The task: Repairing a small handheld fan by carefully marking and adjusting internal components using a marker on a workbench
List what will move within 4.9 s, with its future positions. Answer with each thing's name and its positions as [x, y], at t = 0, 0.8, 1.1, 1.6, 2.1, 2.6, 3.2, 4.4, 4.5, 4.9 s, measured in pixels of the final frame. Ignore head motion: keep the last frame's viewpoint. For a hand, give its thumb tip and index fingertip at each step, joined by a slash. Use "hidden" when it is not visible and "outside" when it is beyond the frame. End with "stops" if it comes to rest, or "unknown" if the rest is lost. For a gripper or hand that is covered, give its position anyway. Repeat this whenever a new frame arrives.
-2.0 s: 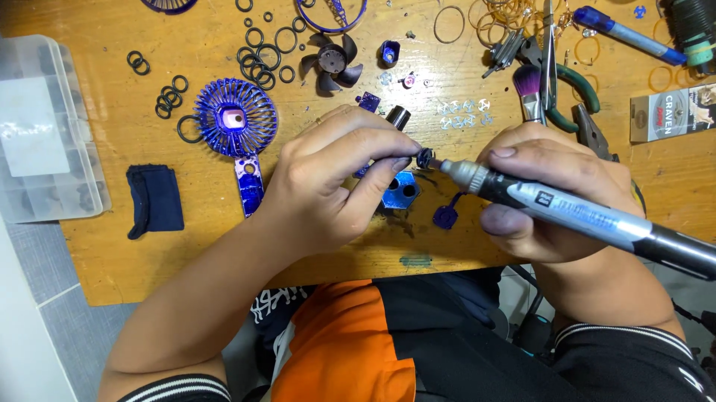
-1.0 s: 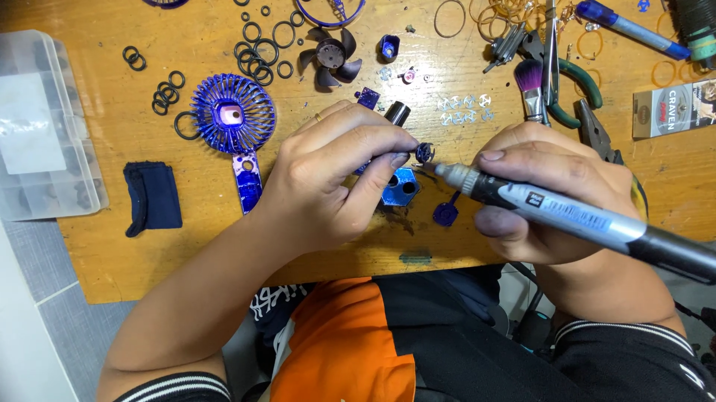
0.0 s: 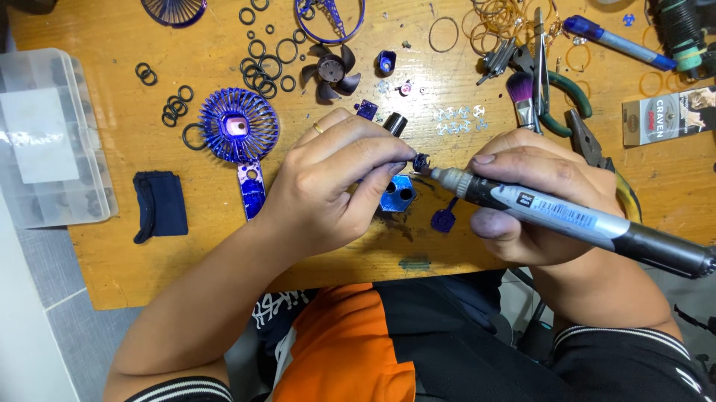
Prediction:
grey and black marker: [568, 219] [576, 214] [569, 221] [585, 213] [578, 218] [568, 223] [578, 219] [578, 219] [578, 212] [563, 188]
right hand: [479, 212]/[479, 160] [490, 207]/[489, 154] [485, 211]/[485, 161] [491, 204]/[494, 155] [486, 209]/[489, 157] [484, 212]/[486, 162] [488, 208]/[491, 160] [490, 207]/[490, 156] [490, 204]/[490, 154] [507, 174]/[525, 139]

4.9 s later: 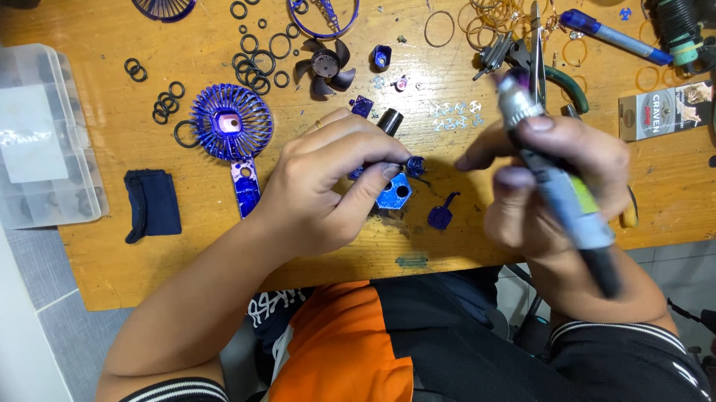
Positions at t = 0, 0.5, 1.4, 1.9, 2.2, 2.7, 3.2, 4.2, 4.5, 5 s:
grey and black marker: [559, 184] [515, 180] [525, 191] [526, 180] [514, 186] [515, 186] [517, 184] [525, 176] [527, 181] [510, 188]
small blue motor rotor: [415, 166] [420, 176] [424, 176] [416, 174] [418, 171] [414, 176] [415, 199] [420, 200] [421, 196] [420, 168]
blue-inked rotor lamination: hidden hidden [433, 177] [441, 166] [434, 171] [434, 171] [438, 167] [443, 167] [447, 170] [433, 170]
left hand: [389, 160]/[403, 158] [401, 172]/[410, 167] [401, 168]/[414, 165] [394, 164]/[407, 161] [389, 156]/[409, 158] [395, 163]/[407, 163] [391, 184]/[415, 185] [399, 185]/[418, 186] [401, 184]/[419, 182] [396, 161]/[412, 154]
right hand: [503, 171]/[521, 135] [436, 202]/[498, 149] [449, 190]/[511, 171] [446, 175]/[517, 167] [435, 187]/[501, 174] [438, 189]/[502, 176] [439, 184]/[504, 167] [447, 181]/[520, 153] [451, 187]/[523, 160] [436, 192]/[500, 180]

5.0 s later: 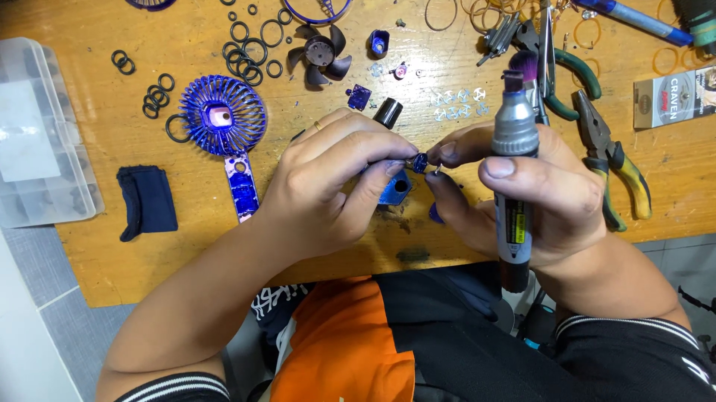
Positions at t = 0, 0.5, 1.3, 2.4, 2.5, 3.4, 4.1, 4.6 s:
grey and black marker: [515, 184] [505, 185] [501, 190] [511, 195] [510, 195] [512, 202] [513, 208] [509, 214]
small blue motor rotor: [418, 163] [421, 165] [420, 169] [424, 180] [424, 182] stops
left hand: [393, 155]/[409, 148] [396, 155]/[411, 150] [392, 153]/[410, 154] [378, 181]/[405, 165] [377, 188]/[406, 165] [382, 191]/[404, 170] [385, 200]/[405, 173] [378, 201]/[403, 172]
right hand: [436, 188]/[503, 177] [430, 187]/[493, 177] [432, 193]/[483, 182] [439, 202]/[499, 187] [439, 206]/[500, 189] [441, 197]/[500, 185] [440, 195]/[500, 190] [438, 198]/[493, 191]

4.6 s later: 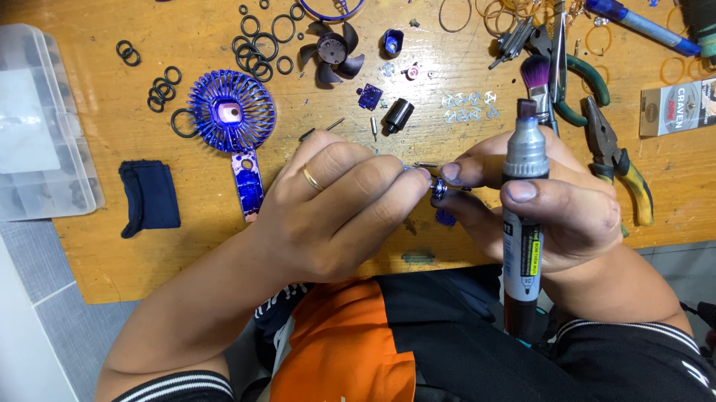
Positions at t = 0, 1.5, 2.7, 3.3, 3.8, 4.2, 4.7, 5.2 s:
grey and black marker: [524, 218] [504, 217] [503, 192] [492, 196] [499, 184] [672, 146] [568, 126] [560, 170]
small blue motor rotor: [439, 189] [432, 175] [433, 162] [425, 167] [423, 160] [398, 136] [396, 120] [406, 127]
left hand: [397, 202]/[419, 173] [398, 191]/[419, 164] [399, 178]/[423, 156] [410, 164]/[418, 160] [408, 155]/[422, 150] [380, 127]/[390, 124] [375, 113]/[385, 109] [383, 131]/[393, 125]
right hand: [449, 200]/[510, 195] [441, 186]/[483, 178] [443, 187]/[488, 160] [437, 177]/[463, 142] [442, 172]/[474, 131] [554, 139]/[562, 74] [503, 131]/[500, 81] [479, 175]/[485, 124]

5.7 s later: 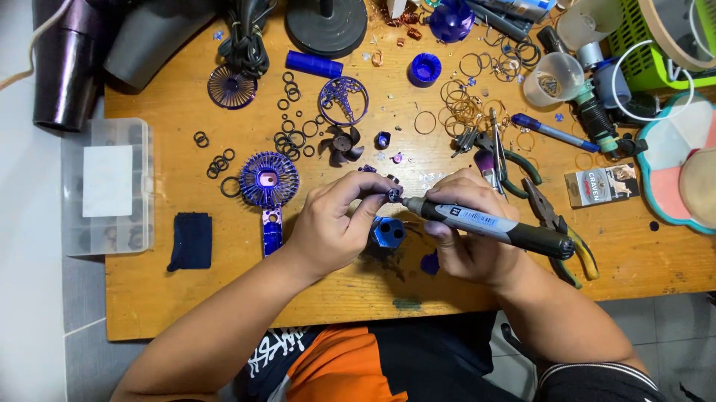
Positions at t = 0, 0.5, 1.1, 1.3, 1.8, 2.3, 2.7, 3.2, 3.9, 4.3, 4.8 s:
grey and black marker: [487, 226] [484, 230] [487, 234] [492, 233] [492, 234] [492, 237] [496, 236] [490, 236] [494, 239] stops
right hand: [425, 225]/[431, 194] [428, 228]/[431, 198] [427, 229]/[431, 201] [429, 229]/[433, 198] [428, 230]/[431, 200] [428, 235]/[435, 201] [431, 237]/[435, 204] [426, 232]/[432, 202] [430, 234]/[440, 202] [434, 232]/[447, 200] [439, 230]/[447, 200]

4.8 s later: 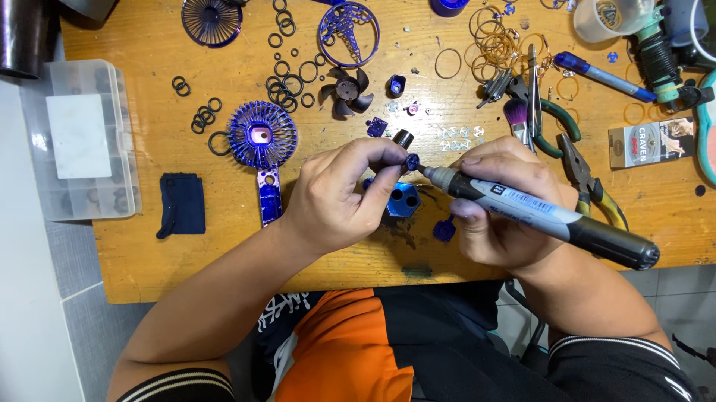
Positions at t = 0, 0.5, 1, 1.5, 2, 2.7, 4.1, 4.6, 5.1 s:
grey and black marker: [535, 213] [539, 212] [546, 203] [557, 198] [607, 173] [462, 114] [516, 149] [511, 160] [508, 178]
right hand: [464, 200]/[476, 163] [465, 199]/[476, 162] [466, 195]/[477, 157] [477, 198]/[484, 156] [531, 148]/[543, 118] [470, 150]/[452, 110] [447, 158]/[510, 150] [440, 171]/[499, 165] [444, 182]/[484, 183]

